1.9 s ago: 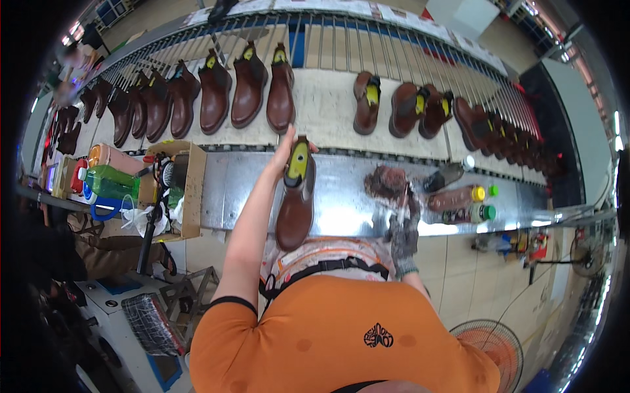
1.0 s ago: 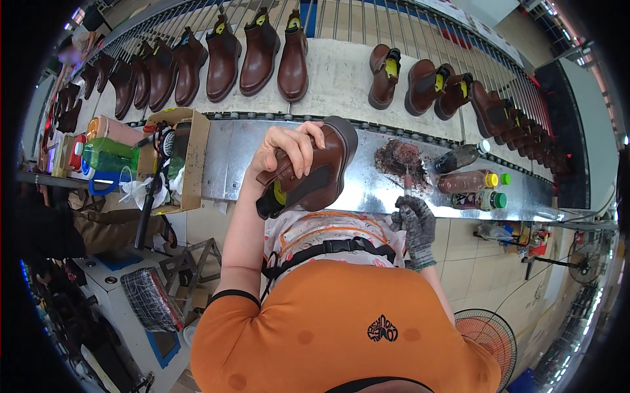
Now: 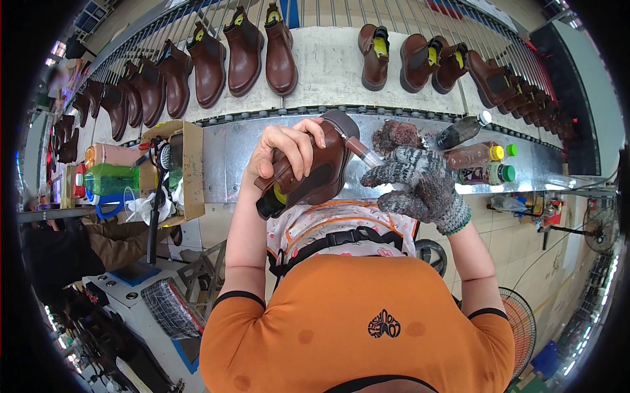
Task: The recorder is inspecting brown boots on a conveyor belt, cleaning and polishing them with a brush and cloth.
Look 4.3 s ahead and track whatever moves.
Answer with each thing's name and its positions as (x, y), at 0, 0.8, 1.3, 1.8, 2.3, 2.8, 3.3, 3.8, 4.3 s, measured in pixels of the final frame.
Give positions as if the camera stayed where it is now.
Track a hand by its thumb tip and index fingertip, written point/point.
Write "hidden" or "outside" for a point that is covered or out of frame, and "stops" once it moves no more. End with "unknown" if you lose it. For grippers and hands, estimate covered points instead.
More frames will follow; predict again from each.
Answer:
brown leather ankle boot: (313, 165) (272, 142) (274, 140) (278, 138) (289, 149) (309, 163) (315, 164) (322, 161) (321, 151)
syringe of brown polish: (365, 154) (326, 162) (341, 177) (351, 177) (365, 159) (349, 154) (356, 174) (377, 197) (380, 196)
left hand: (255, 181)/(296, 178) (196, 113)/(234, 121) (200, 99)/(231, 104) (224, 100)/(228, 99) (249, 137)/(233, 136) (294, 191)/(277, 178) (316, 210)/(308, 197) (327, 199)/(317, 186) (318, 179)/(318, 172)
right hand: (380, 203)/(375, 177) (345, 169)/(337, 180) (358, 168)/(343, 186) (382, 157)/(354, 175) (371, 156)/(362, 163) (354, 161)/(346, 163) (368, 168)/(358, 177) (387, 214)/(383, 212) (394, 213)/(385, 218)

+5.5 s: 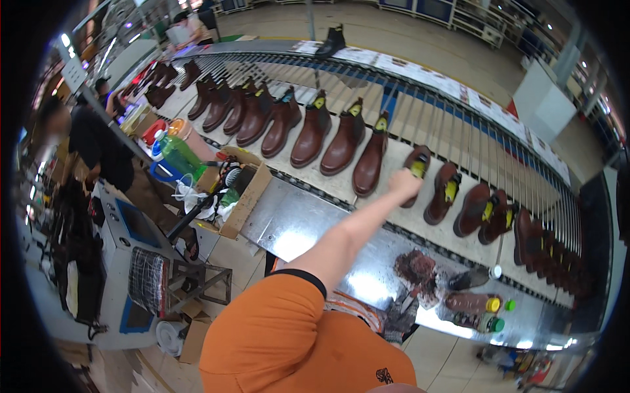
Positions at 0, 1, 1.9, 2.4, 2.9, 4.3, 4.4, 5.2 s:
brown leather ankle boot: (371, 160) (373, 150) (335, 243) (337, 247) (342, 252) (337, 246) (334, 243) (316, 217)
syringe of brown polish: hidden (409, 305) (408, 304) (408, 306) (412, 299) (388, 262) (386, 260) (343, 242)
left hand: (422, 184)/(408, 181) (382, 170)/(364, 151) (319, 228)/(325, 218) (352, 184)/(354, 212) (324, 208)/(327, 235) (339, 214)/(338, 243) (337, 213)/(337, 241) (289, 169)/(299, 194)
right hand: (395, 301)/(407, 295) (396, 303)/(406, 298) (398, 303)/(420, 295) (395, 312)/(416, 302) (401, 310)/(424, 298) (379, 298)/(385, 283) (382, 294)/(384, 281) (348, 261)/(341, 262)

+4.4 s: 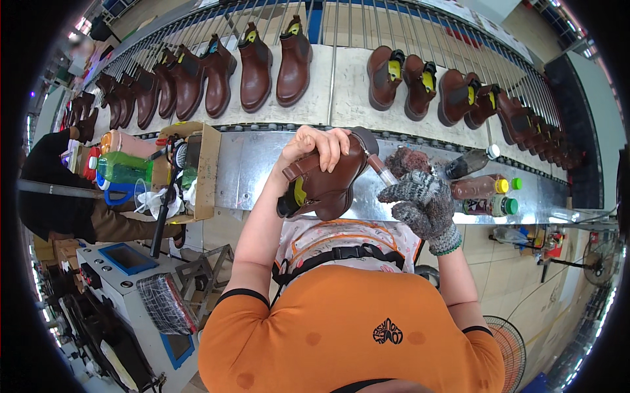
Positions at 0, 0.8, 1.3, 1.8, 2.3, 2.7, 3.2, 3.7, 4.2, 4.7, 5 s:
brown leather ankle boot: (326, 177) (285, 158) (284, 158) (293, 153) (307, 147) (307, 155) (316, 174) (341, 183) (348, 177) (347, 169) (344, 131)
syringe of brown polish: (383, 171) (325, 168) (331, 178) (355, 199) (372, 196) (378, 188) (377, 185) (379, 199) (396, 221) (405, 223) (419, 195)
left hand: (307, 139)/(320, 171) (233, 116)/(255, 136) (229, 116)/(250, 132) (235, 107)/(254, 116) (268, 102)/(265, 101) (269, 127)/(253, 119) (292, 178)/(262, 173) (332, 217)/(320, 202) (345, 200)/(342, 194) (331, 180)/(340, 185) (330, 138)/(333, 139)
right hand: (393, 211)/(389, 196) (338, 186)/(331, 190) (348, 186)/(341, 193) (370, 197)/(361, 209) (404, 184)/(375, 193) (393, 184)/(377, 191) (400, 180)/(375, 188) (405, 197)/(382, 205) (401, 243)/(401, 237) (455, 227)/(414, 234) (411, 210)/(422, 196)

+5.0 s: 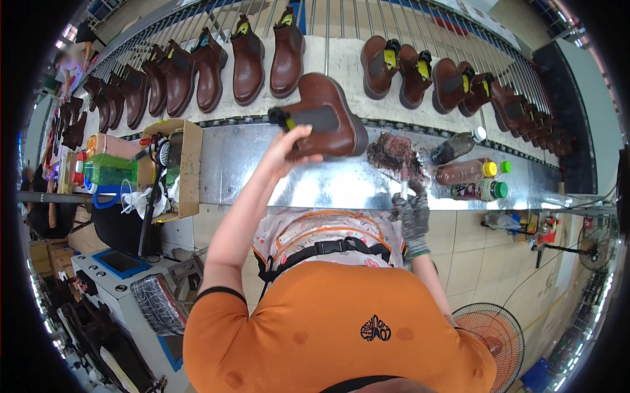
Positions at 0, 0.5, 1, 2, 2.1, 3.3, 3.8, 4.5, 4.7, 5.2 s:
brown leather ankle boot: (323, 120) (332, 60) (342, 67) stops
brown leather ankle boot: (286, 57) (286, 57) (290, 56) (290, 162) (290, 163) (312, 168) (312, 168) (268, 142) stops
syringe of brown polish: (405, 183) (393, 193) (392, 202) (395, 201) (395, 199) (372, 168) (364, 167) (317, 162) (320, 165) (326, 177)
left hand: (308, 128)/(312, 129) (343, 66)/(326, 62) (301, 64)/(279, 58) (281, 156)/(272, 140) (274, 141)/(272, 128) (268, 158)/(294, 174) (266, 157)/(294, 174) (204, 102)/(231, 112) (201, 104)/(227, 112) (198, 106)/(227, 111)
right hand: (397, 198)/(408, 183) (383, 198)/(383, 192) (381, 203)/(384, 199) (385, 204)/(399, 188) (386, 204)/(402, 188) (379, 214)/(379, 193) (369, 210)/(369, 190) (322, 184)/(314, 155) (323, 187)/(315, 160) (331, 194)/(325, 180)

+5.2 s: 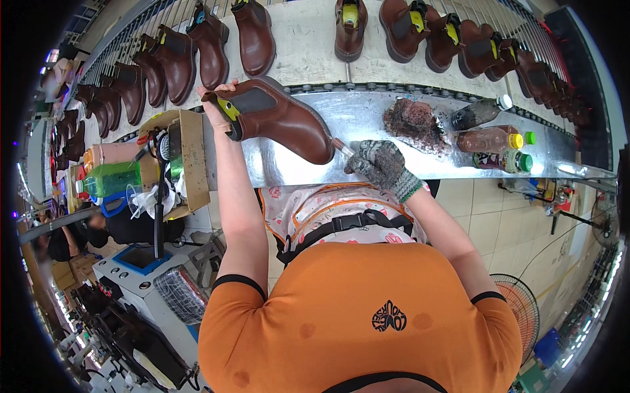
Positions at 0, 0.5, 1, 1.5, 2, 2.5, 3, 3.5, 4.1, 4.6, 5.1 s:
brown leather ankle boot: (278, 118) (286, 115) (291, 121) (302, 139) (319, 147) (322, 147) (326, 141) (322, 137) (283, 125) (275, 145) (271, 157)
syringe of brown polish: (345, 149) (353, 150) (366, 147) (370, 132) (355, 140) (371, 168) (385, 186) (387, 188) (420, 149) stops
left hand: (193, 90)/(226, 90) (204, 85)/(229, 79) (227, 93)/(220, 88) (278, 143)/(245, 141) (309, 186)/(289, 169) (327, 191)/(311, 171) (330, 175)/(314, 165) (318, 166)/(313, 159) (222, 109)/(223, 124) (217, 159)/(219, 163) (222, 176)/(221, 174)
right hand: (351, 168)/(344, 153) (367, 157)/(358, 164) (384, 144)/(368, 156) (374, 145)/(367, 143) (366, 150)/(354, 153) (386, 168)/(376, 172) (400, 206)/(392, 210) (404, 210)/(394, 211) (409, 159)/(412, 151) (402, 157)/(408, 153) (402, 157)/(410, 155)

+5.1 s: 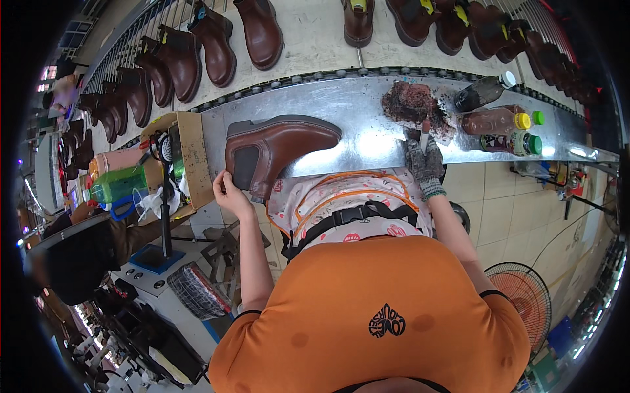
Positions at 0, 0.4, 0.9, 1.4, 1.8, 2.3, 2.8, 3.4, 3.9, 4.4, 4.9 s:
brown leather ankle boot: (273, 149) (272, 149) (274, 147) (294, 127) (279, 117) (279, 114) (268, 123) (267, 116) (270, 113) (264, 115) (278, 105)
syringe of brown polish: (424, 136) (426, 135) (343, 111) (372, 67) (334, 57) (328, 54) (326, 47) (322, 39) (318, 36) (323, 34) (325, 38)
left hand: (224, 172)/(224, 170) (225, 172)/(225, 169) (225, 167)/(225, 166) (232, 139)/(237, 136) (302, 121)/(273, 92) (296, 116)/(272, 90) (349, 153)/(323, 112) (301, 120)/(273, 88) (298, 118)/(275, 76) (356, 151)/(345, 111) (282, 141)/(249, 106)
right hand: (407, 142)/(416, 139) (408, 145)/(417, 136) (331, 153)/(333, 122) (322, 134)/(344, 99) (296, 133)/(310, 94) (290, 128)/(301, 88) (298, 114)/(301, 89) (287, 110)/(303, 79) (288, 107)/(302, 76) (303, 90)/(294, 77) (291, 104)/(306, 74)

